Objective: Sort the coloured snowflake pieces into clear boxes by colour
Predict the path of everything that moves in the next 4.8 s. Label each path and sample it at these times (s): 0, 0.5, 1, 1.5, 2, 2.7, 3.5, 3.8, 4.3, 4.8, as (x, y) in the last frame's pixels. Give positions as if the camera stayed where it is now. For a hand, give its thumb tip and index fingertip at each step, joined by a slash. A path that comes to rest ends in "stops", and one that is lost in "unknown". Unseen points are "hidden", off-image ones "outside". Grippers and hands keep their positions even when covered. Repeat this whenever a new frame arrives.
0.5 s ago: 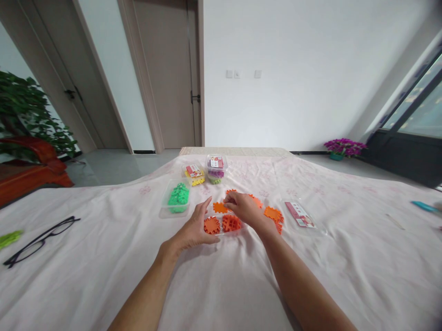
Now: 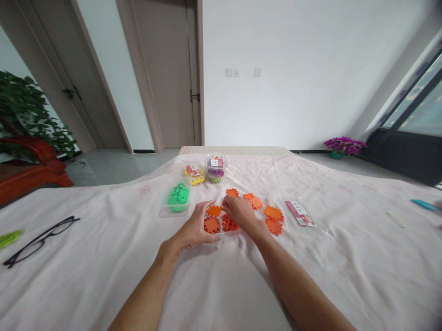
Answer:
light orange snowflake piece: (273, 212) (273, 213) (272, 214) (272, 217) (274, 215) (225, 206) (223, 209) stops
orange snowflake piece: (253, 201) (253, 201) (253, 201) (253, 201) (253, 201) (253, 201) (253, 201) (253, 201) (244, 197) (216, 220)
right hand: (225, 207)/(225, 206) (253, 197)/(251, 197) (273, 213)/(272, 208) (273, 214)/(271, 212) (274, 209)/(272, 209) (228, 202)/(222, 204) (247, 193)/(243, 191) (253, 209)/(255, 198) (244, 208)/(240, 192) (219, 228)/(214, 213)

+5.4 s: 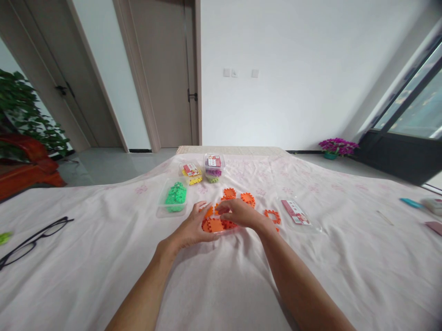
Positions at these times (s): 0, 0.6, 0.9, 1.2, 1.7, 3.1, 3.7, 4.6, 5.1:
orange snowflake piece: (248, 200) (248, 200) (248, 200) (248, 200) (248, 200) (242, 195) (223, 204) (215, 209) (211, 221)
right hand: (224, 216)/(216, 213) (219, 228)/(218, 221) (217, 222)/(217, 221) (218, 213)/(216, 214) (227, 210)/(223, 211) (247, 190)/(242, 189) (229, 202)/(224, 201) (223, 205)/(218, 205) (226, 225)/(224, 231)

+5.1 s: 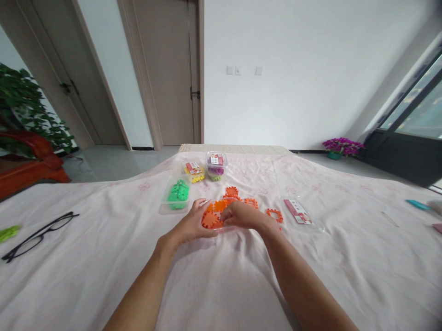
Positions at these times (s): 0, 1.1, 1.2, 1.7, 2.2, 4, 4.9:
orange window snowflake piece: (251, 203) (251, 203) (250, 203) (248, 202) (250, 210) (233, 216) (233, 216)
orange frame snowflake piece: (275, 215) (275, 215) (275, 215) hidden hidden hidden (211, 212)
left hand: (219, 234)/(215, 203) (219, 234)/(216, 203) (219, 234)/(215, 201) (217, 236)/(216, 212) (219, 236)/(216, 212) (219, 235)/(216, 213) (218, 232)/(214, 199)
right hand: (228, 223)/(226, 229) (221, 217)/(228, 223) (227, 204)/(229, 212) (249, 207)/(246, 202) (251, 210)/(246, 200) unknown

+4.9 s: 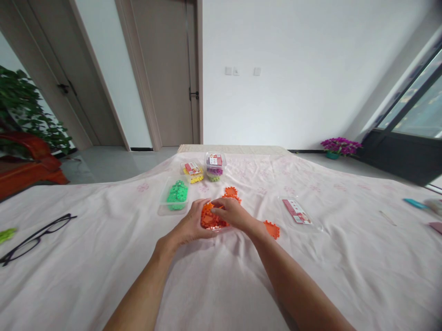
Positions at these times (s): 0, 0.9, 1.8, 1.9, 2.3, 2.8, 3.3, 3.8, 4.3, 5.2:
orange snowflake piece: (272, 230) (271, 230) (248, 208) (247, 199) (222, 211) (216, 220) (217, 221) (214, 222) hidden hidden
orange frame snowflake piece: hidden hidden hidden hidden hidden hidden hidden hidden (233, 199) (227, 191)
left hand: (217, 233)/(212, 200) (218, 234)/(214, 214) (217, 236)/(214, 214) (218, 235)/(214, 214) (219, 233)/(215, 216) (218, 234)/(215, 218) (219, 234)/(216, 218) (219, 234)/(216, 219) (205, 234)/(206, 215) (207, 234)/(205, 198)
right hand: (215, 209)/(212, 209) (268, 233)/(264, 220) (254, 211)/(247, 202) (252, 202)/(246, 194) (231, 212)/(217, 207) (220, 219)/(208, 221) (227, 220)/(218, 227) (224, 222)/(215, 227) (243, 200)/(239, 192) (231, 198)/(231, 190)

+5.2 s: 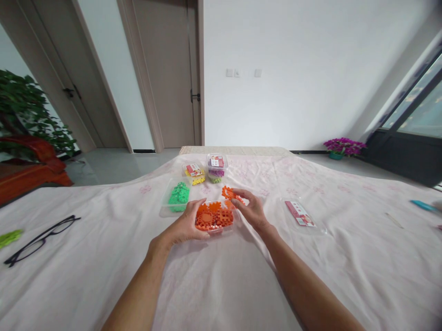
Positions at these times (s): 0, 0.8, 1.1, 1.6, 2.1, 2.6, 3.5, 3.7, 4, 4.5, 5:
orange frame snowflake piece: (229, 193) (231, 204) (237, 204) (227, 201) (222, 216) (222, 217) hidden hidden hidden hidden hidden
light orange snowflake piece: hidden hidden hidden (233, 205) (231, 204) (230, 204) (230, 213) (228, 220) (226, 223) stops
left hand: (209, 236)/(207, 200) (208, 238)/(210, 213) (208, 238)/(210, 214) (209, 238)/(211, 214) (209, 238)/(211, 214) (208, 238)/(210, 214) (211, 237)/(210, 216) (213, 235)/(211, 216) (210, 236)/(210, 215) (219, 234)/(219, 211) (218, 236)/(224, 216)
right hand: (233, 200)/(232, 192) (236, 208)/(236, 197) (236, 207)/(236, 200) (227, 210)/(227, 194) (222, 217)/(219, 219) (235, 209)/(229, 200) (235, 205)/(228, 206) (229, 212)/(223, 216) (225, 215)/(220, 221) (227, 216)/(222, 222) (229, 217)/(226, 222)

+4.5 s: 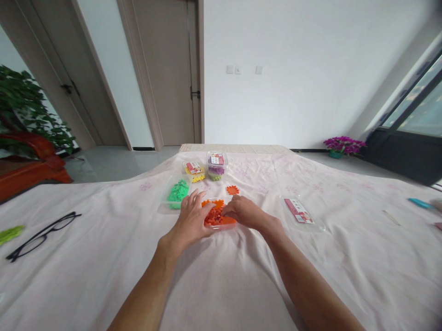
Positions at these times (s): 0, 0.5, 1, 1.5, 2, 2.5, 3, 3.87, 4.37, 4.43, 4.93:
clear lid with label: (300, 211) (300, 211) (300, 211) (300, 211) (300, 211) (300, 211) (307, 214) (269, 196) (221, 203) stops
orange snowflake piece: (233, 190) (233, 190) (232, 190) (236, 195) (243, 191) (212, 205) (212, 205) (212, 205) hidden hidden hidden
left hand: (219, 230)/(219, 208) (217, 233)/(224, 213) (213, 236)/(213, 200) (215, 230)/(204, 194) (215, 228)/(203, 194) (218, 227)/(205, 195) (214, 222)/(213, 209) (215, 219)/(205, 198) (207, 213)/(201, 194) (204, 211)/(200, 195) (200, 204)/(201, 199)
right hand: (227, 213)/(222, 219) (228, 214)/(226, 218) (239, 201)/(235, 190) (235, 199)/(235, 193) (239, 194)/(243, 187) (229, 193)/(225, 189) (275, 199)/(283, 197) (254, 188)/(248, 187) (215, 216)/(209, 215) (215, 216)/(208, 215) (240, 193)/(235, 198)

